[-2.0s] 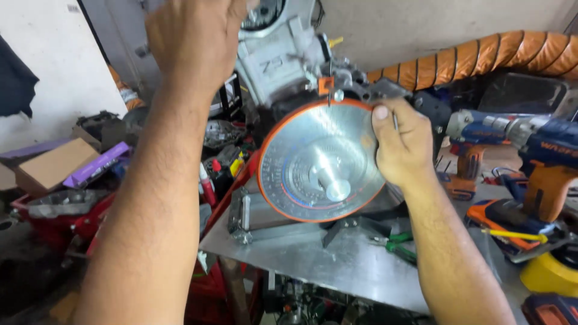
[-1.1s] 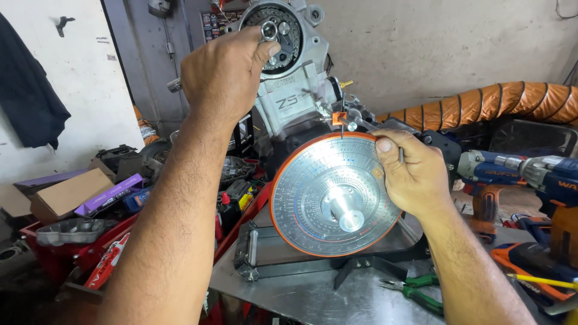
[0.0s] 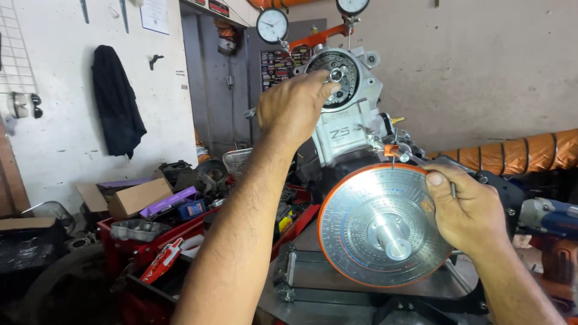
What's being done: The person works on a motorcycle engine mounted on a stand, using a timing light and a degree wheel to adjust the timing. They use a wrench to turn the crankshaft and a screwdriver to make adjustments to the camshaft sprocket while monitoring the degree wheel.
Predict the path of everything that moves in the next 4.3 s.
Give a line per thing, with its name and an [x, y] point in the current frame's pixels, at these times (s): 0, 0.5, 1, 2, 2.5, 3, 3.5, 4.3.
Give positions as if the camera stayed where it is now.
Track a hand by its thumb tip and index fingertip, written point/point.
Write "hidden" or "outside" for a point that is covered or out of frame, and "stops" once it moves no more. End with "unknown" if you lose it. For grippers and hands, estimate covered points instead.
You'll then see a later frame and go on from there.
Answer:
T-handle socket wrench: [327, 79] [327, 78] [327, 79] [327, 79] [326, 78] [324, 75] [325, 77] [340, 88]
L-shaped hex key: [453, 189] [453, 188] [453, 189] [454, 189] [455, 189] [455, 188] [500, 128] [381, 72]
left hand: [339, 85]/[326, 69] [338, 88]/[326, 70] [339, 87]/[326, 70] [340, 85]/[327, 69] [344, 85]/[321, 91] [343, 84]/[315, 93] [344, 85]/[317, 91] [334, 87]/[329, 70]
right hand: [432, 177]/[424, 170] [432, 176]/[426, 170] [432, 176]/[425, 169] [434, 176]/[425, 171] [434, 176]/[424, 173] [434, 176]/[425, 173] [505, 133]/[502, 131] [420, 90]/[390, 62]

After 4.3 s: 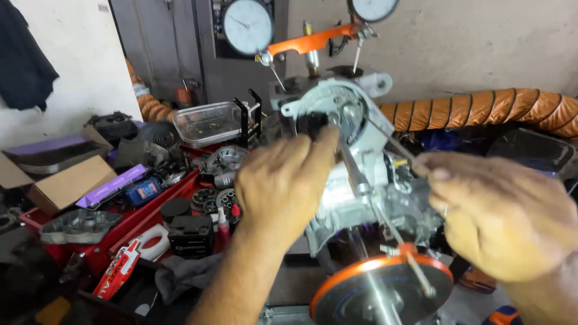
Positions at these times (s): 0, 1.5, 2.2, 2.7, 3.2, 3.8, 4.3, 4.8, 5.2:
T-handle socket wrench: [343, 153] [317, 110] [315, 104] [314, 109] [310, 110] [310, 114] [306, 110] [318, 104] [350, 174]
L-shaped hex key: [404, 152] [357, 89] [320, 8] outside outside [335, 65] [338, 82] [357, 51] [487, 267]
left hand: [334, 146]/[330, 127] [329, 142]/[325, 128] [330, 139]/[325, 126] [330, 141]/[324, 129] [325, 141]/[323, 129] [325, 143]/[322, 130] [320, 137]/[320, 129] [331, 141]/[326, 127] [341, 148]/[337, 141]
right hand: [446, 176]/[431, 174] [423, 183]/[396, 156] [360, 88]/[364, 87] [345, 89]/[351, 102] [331, 76]/[339, 92] [367, 114]/[399, 116] [365, 121]/[386, 131] [380, 106]/[411, 110] [507, 280]/[515, 281]

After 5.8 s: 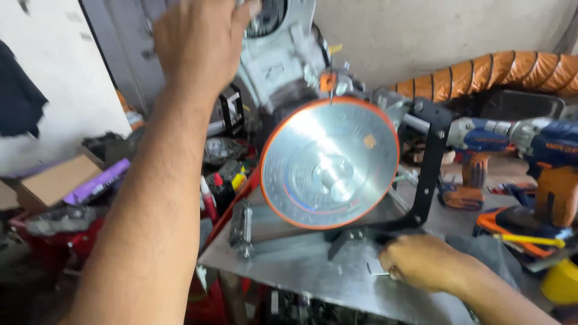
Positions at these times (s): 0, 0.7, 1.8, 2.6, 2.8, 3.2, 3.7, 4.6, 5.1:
T-handle socket wrench: [248, 7] outside [308, 269] [311, 276] stops
left hand: [253, 6]/[229, 10] [253, 3]/outside [297, 276]/[314, 266] [258, 148]/[280, 161] [259, 146]/[282, 164] [259, 148]/[279, 165] [259, 150]/[277, 165] stops
right hand: [398, 273]/[401, 275] [390, 150]/[382, 144] [387, 151]/[378, 138] [386, 142]/[377, 136] [385, 141]/[376, 135] [386, 141]/[377, 135] [385, 141]/[375, 137] [389, 141]/[380, 136] [385, 144]/[378, 137]

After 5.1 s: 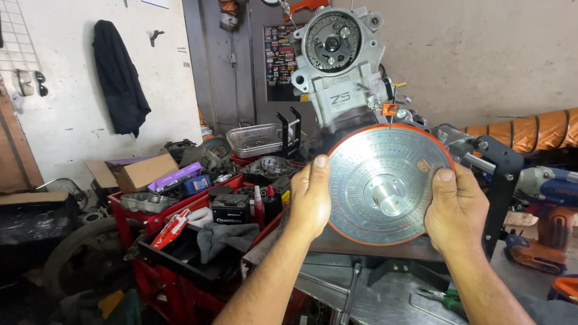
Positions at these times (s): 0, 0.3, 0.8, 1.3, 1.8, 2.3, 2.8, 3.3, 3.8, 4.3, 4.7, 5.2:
orange-rimmed degree wheel: [387, 185] [386, 184] [388, 184] [388, 184] [388, 184] [388, 185] [385, 185] [384, 185] [392, 186] [397, 187] [394, 187] [403, 205]
left hand: [320, 158]/[333, 177] [321, 158]/[332, 180] [321, 158]/[332, 180] [321, 159]/[326, 183] [321, 159]/[329, 182] [322, 159]/[328, 182] [318, 163]/[334, 179] [319, 163]/[333, 179] [324, 158]/[327, 182] [327, 148]/[319, 175] [340, 136]/[336, 166] [335, 164]/[331, 185]
right hand: [444, 171]/[438, 165] [445, 170]/[439, 162] [446, 171]/[439, 164] [446, 170]/[440, 161] [446, 171]/[439, 162] [445, 171]/[439, 162] [446, 169]/[438, 163] [447, 168]/[437, 163] [449, 176]/[439, 177] [443, 206]/[416, 213] [407, 232]/[396, 248] [412, 230]/[416, 255]

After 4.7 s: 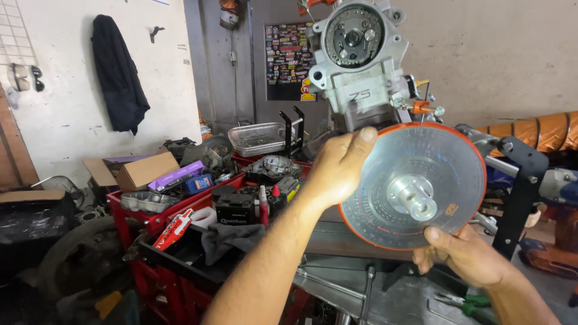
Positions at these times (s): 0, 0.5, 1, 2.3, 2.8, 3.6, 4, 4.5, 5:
orange-rimmed degree wheel: [414, 187] [425, 206] [426, 275] [413, 168] [410, 153] stops
T-handle socket wrench: [366, 298] [366, 298] [366, 298] [346, 301] [284, 164] [372, 12] [370, 24] [369, 23] [366, 30]
L-shaped hex key: [446, 317] [446, 317] hidden hidden hidden [494, 81] outside [382, 7] [396, 31]
left hand: [369, 132]/[361, 164] [362, 162]/[355, 184] [330, 288]/[336, 266] [346, 277]/[347, 280] [282, 154]/[283, 133] outside outside outside [346, 7]/outside
right hand: [430, 234]/[417, 250] [440, 232]/[443, 258] [454, 308]/[454, 313] [470, 180]/[465, 184] [430, 269]/[448, 292] [513, 84]/[503, 82] outside [391, 6]/outside [409, 27]/[402, 26]

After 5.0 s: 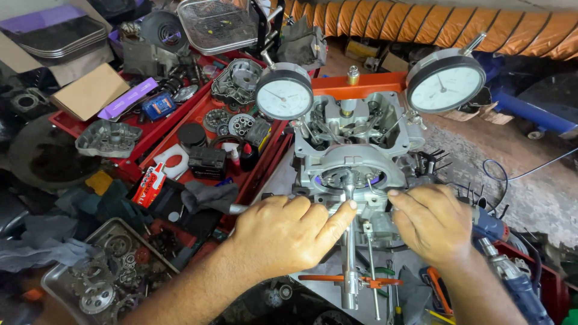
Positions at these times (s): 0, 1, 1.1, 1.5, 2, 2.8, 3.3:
T-handle socket wrench: [350, 226] [355, 222] [354, 222] [354, 221] [353, 222] [362, 237] [367, 238]
L-shaped hex key: [387, 192] [381, 189] [380, 189] [382, 187] [384, 187] [433, 213] [396, 250]
left hand: [334, 218]/[351, 207] [336, 215]/[355, 202] [337, 215]/[355, 202] [339, 215]/[355, 201] [338, 219]/[353, 202] [341, 222]/[361, 211] [338, 225]/[364, 210]
right hand: [399, 198]/[393, 193] [392, 189]/[399, 194] [394, 193]/[402, 185] [401, 191]/[398, 187] [398, 179]/[415, 193] [416, 218]/[423, 222] [382, 247]/[400, 251]

